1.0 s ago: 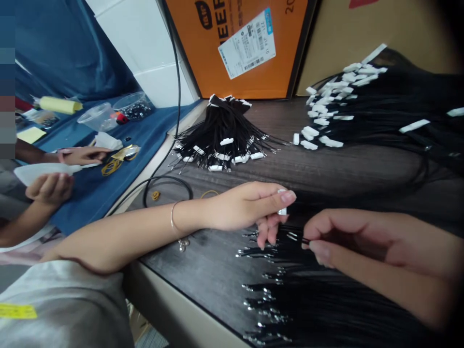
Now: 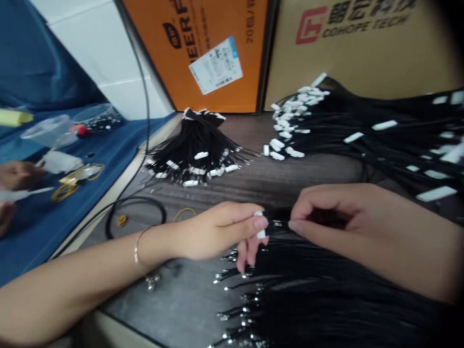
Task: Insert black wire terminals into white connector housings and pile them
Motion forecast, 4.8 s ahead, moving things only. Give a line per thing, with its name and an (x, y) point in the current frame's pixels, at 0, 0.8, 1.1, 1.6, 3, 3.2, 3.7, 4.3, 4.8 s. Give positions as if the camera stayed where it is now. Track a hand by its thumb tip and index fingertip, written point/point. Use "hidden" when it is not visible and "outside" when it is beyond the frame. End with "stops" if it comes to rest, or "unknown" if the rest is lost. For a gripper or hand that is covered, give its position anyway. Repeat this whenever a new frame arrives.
black wire harness with white connectors: (279, 218) (274, 228) (275, 228) (273, 230) (278, 231) (281, 231) (275, 228) (273, 232) (271, 231)
black wire with metal terminal: hidden (319, 223) (311, 223) (304, 228) (280, 222) (281, 220) (285, 221) (281, 223) (280, 226)
left hand: (272, 219)/(261, 245) (274, 228)/(263, 254) (279, 231)/(267, 257) (276, 236)/(265, 261) (283, 235)/(265, 261) (282, 232)/(264, 258) (269, 225)/(261, 250) (271, 229)/(260, 256) (270, 228)/(261, 257)

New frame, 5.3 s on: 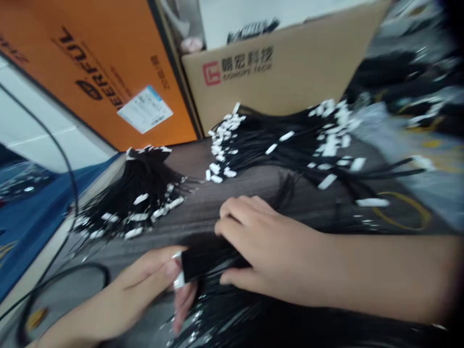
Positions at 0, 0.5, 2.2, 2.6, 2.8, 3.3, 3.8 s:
black wire harness with white connectors: (214, 253) (246, 220) hidden (111, 125) (87, 98) (112, 186) hidden
bundle of loose black wires with metal terminals: (283, 319) (283, 319) (283, 319) (283, 319) (283, 319) (283, 319) (291, 328)
left hand: (184, 263)/(185, 307) (149, 235)/(133, 286) (206, 252)/(204, 291) (207, 256)/(197, 298) (205, 257)/(195, 298) (202, 256)/(196, 296) unknown
right hand: (221, 271)/(226, 241) (301, 216)/(303, 217) unknown

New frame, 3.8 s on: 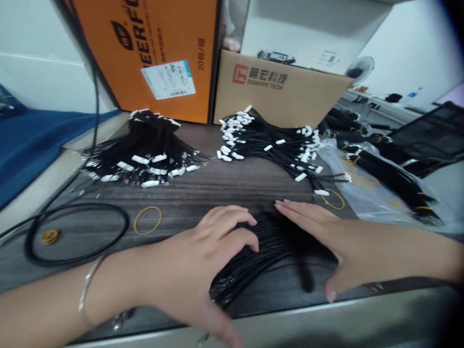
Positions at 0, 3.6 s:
right hand: (332, 295)/(284, 207) (339, 220)/(337, 217)

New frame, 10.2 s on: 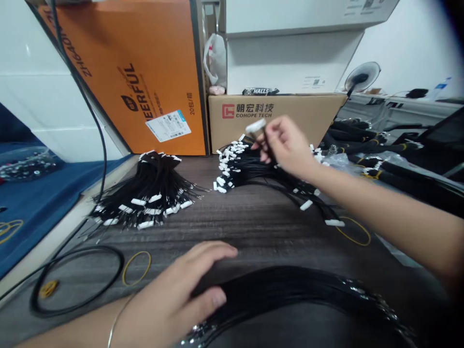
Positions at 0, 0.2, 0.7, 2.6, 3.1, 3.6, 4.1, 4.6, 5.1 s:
black wire harness with white connectors: (276, 162) (297, 115) (231, 241) (251, 224) (242, 228) (235, 242) stops
left hand: (223, 294)/(237, 257) (212, 248)/(222, 236) (217, 245)/(216, 242) (213, 240)/(213, 239) (213, 240)/(215, 244) (217, 250)/(218, 252) (217, 252)/(220, 253) (216, 255)/(219, 256) (217, 255)/(219, 258)
right hand: (267, 132)/(263, 134) (272, 97)/(272, 103) (226, 235)/(230, 235) (311, 120)/(308, 126) unknown

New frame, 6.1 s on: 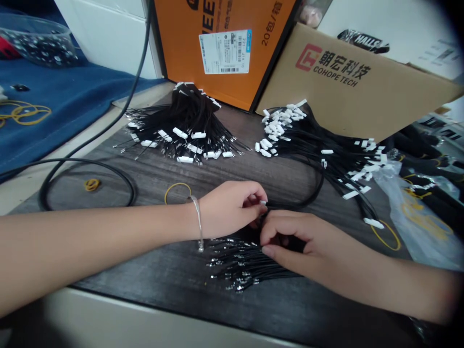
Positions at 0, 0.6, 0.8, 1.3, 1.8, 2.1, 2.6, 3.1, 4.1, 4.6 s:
black wire harness with white connectors: (304, 203) (281, 208) (275, 208) (270, 206) (267, 205) (266, 204) (268, 204) (289, 197) (296, 196) (301, 192)
black wire with metal terminal: (279, 244) (287, 207) (279, 210) (271, 215) (269, 213) (266, 211) (267, 211) hidden hidden hidden
black wire with metal terminal: hidden hidden hidden hidden hidden hidden hidden hidden (262, 241) (287, 221)
right hand: (265, 247)/(268, 257) (288, 211)/(290, 220) (282, 214)/(283, 222) (278, 217)/(277, 228) (276, 216)/(283, 230) (272, 212)/(283, 229) (270, 213)/(270, 221) (270, 253)/(256, 256) (269, 242)/(264, 249) (282, 234)/(277, 227)

